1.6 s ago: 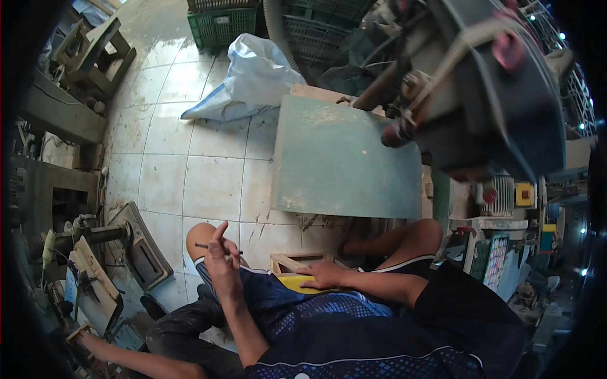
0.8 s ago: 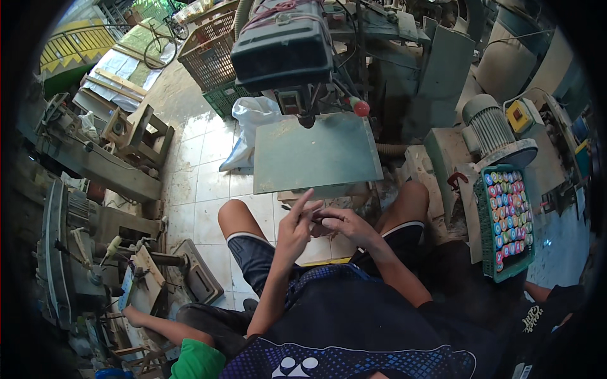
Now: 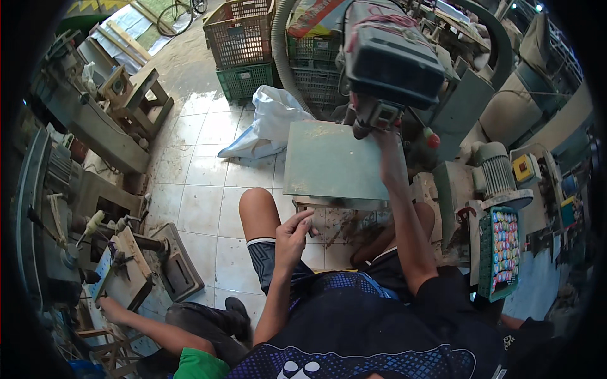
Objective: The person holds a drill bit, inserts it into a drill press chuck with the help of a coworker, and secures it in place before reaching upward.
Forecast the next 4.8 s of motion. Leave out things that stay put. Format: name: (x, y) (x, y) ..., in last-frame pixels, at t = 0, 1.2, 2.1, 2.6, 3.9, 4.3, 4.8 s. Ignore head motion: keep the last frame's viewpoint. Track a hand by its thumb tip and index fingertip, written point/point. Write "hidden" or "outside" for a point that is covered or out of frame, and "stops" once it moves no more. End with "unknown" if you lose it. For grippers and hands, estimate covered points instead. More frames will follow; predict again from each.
black drill bit: hidden (334, 166) (278, 170) (258, 150) (259, 152) stops
reddish drill press chuck: (361, 130) (361, 130) (362, 130) (364, 128) (384, 125) stops
left hand: (306, 218)/(311, 210) (327, 170)/(330, 167) (274, 167)/(276, 162) (251, 149)/(258, 143) (249, 148)/(257, 143) (253, 147)/(259, 143) (256, 148)/(264, 144)
right hand: (383, 133)/(373, 132) (402, 137)/(395, 130) (391, 142)/(389, 127) (399, 154)/(375, 146) (417, 123)/(395, 115) (423, 132)/(400, 122) (422, 127)/(398, 118)

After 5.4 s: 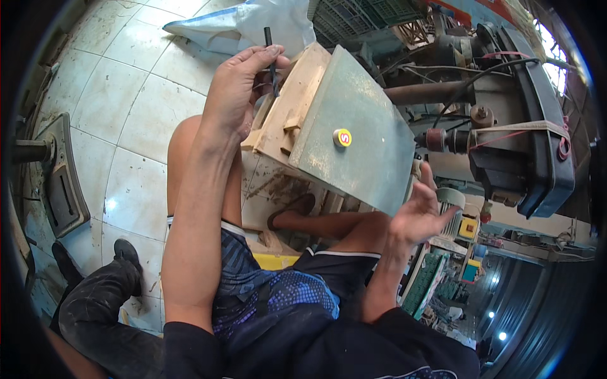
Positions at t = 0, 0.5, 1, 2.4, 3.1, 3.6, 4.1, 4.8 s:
black drill bit: (271, 62) (384, 141) (412, 127) hidden hidden hidden hidden hidden
reddish drill press chuck: (433, 140) (429, 135) (426, 128) (432, 136) stops
left hand: (271, 50)/(281, 51) (376, 161)/(369, 157) (412, 142)/(411, 126) (418, 147)/(420, 131) stops
right hand: (467, 187)/(443, 146) (469, 157)/(443, 125) (470, 140)/(437, 112) (475, 194)/(453, 162) (468, 190)/(448, 159) (470, 189)/(445, 152) (472, 195)/(445, 156) (464, 183)/(444, 154)

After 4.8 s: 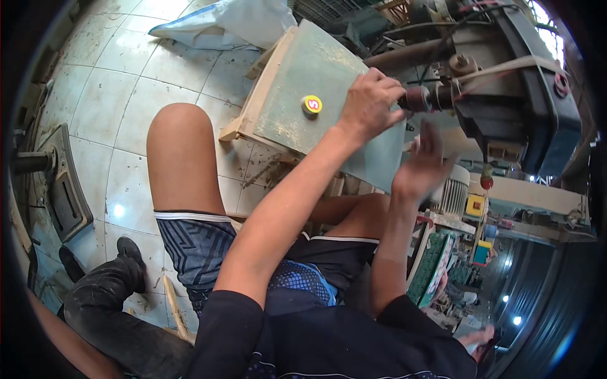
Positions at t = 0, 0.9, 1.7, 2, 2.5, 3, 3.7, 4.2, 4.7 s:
black drill bit: hidden (346, 123) (357, 96) (357, 95) (360, 96) (341, 96) hidden hidden (346, 95)
reddish drill press chuck: (415, 99) (414, 97) (414, 97) (414, 97) (414, 97) (414, 97) (421, 112) (416, 99) (416, 99)
left hand: (403, 112)/(403, 95) (339, 127)/(352, 106) (366, 93)/(366, 85) (366, 92)/(368, 82) (367, 92)/(369, 83) (353, 90)/(357, 77) (389, 87)/(386, 70) (385, 90)/(383, 78) (370, 83)/(372, 66)
right hand: (459, 149)/(435, 120) (380, 176)/(371, 172) (385, 185)/(380, 179) (383, 189)/(377, 180) (385, 189)/(376, 180) (388, 190)/(377, 181) (423, 142)/(425, 116) (426, 133)/(434, 108) (400, 164)/(394, 153)

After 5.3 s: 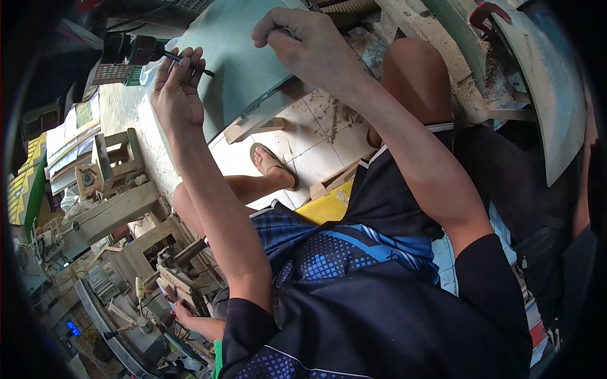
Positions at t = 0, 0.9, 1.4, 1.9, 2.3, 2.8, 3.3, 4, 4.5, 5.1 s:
black drill bit: (188, 63) (144, 170) (149, 136) (155, 111) (159, 95) (191, 62) hidden hidden (171, 147) (169, 134)
left hand: (182, 61)/(177, 51) (129, 161)/(131, 147) (137, 127)/(140, 114) (135, 129)/(140, 117) (158, 95)/(165, 88) (190, 67)/(200, 58) (175, 75)/(185, 61) (142, 133)/(149, 122) (163, 144)/(158, 137) (164, 135)/(162, 126)
right hand: (274, 34)/(261, 37) (297, 29)/(281, 31) outside outside outside outside outside outside (311, 1)/outside outside

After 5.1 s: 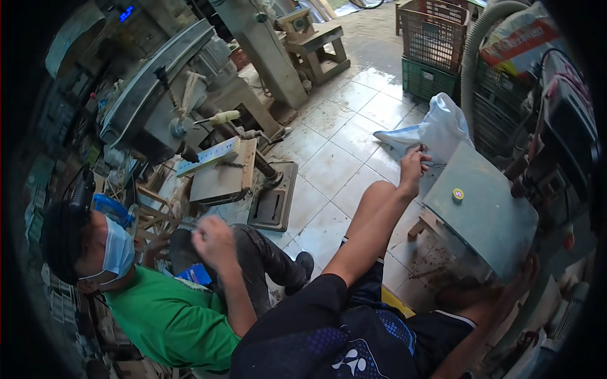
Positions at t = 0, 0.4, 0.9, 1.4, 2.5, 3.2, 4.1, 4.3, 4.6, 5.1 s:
black drill bit: (420, 156) (419, 154) (419, 155) (418, 156) (471, 173) (462, 124) hidden hidden hidden hidden
left hand: (421, 154)/(424, 147) (419, 152)/(421, 145) (419, 152)/(421, 145) (418, 153)/(420, 146) (466, 173)/(472, 168) (472, 127)/(473, 131) (494, 185)/(498, 182) (494, 184)/(497, 181) (493, 190)/(496, 183) (496, 180)/(492, 188)
right hand: (531, 261)/(532, 255) (533, 262)/(534, 255) (533, 265)/(534, 257) (533, 265)/(534, 258) (529, 262)/(531, 257) (529, 267)/(529, 263) (526, 273)/(526, 268) stops

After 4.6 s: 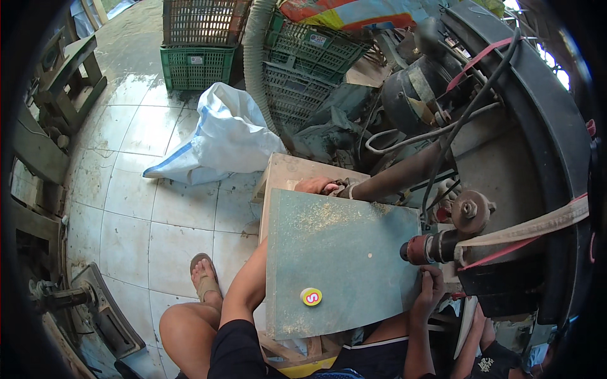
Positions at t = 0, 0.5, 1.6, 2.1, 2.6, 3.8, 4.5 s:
black drill bit: hidden hidden hidden (264, 145) (237, 215) (242, 213) (320, 150)
left hand: (334, 198)/(334, 184) (334, 184)/(330, 191) (328, 170)/(335, 160) (276, 134)/(290, 131) (252, 221)/(248, 224) (256, 219)/(249, 218) (333, 160)/(336, 157)
right hand: (429, 274)/(423, 269) (428, 273)/(424, 268) (424, 272)/(422, 266) (416, 268)/(416, 261) (397, 254)/(389, 250) (398, 252)/(392, 248) (408, 248)/(401, 248)

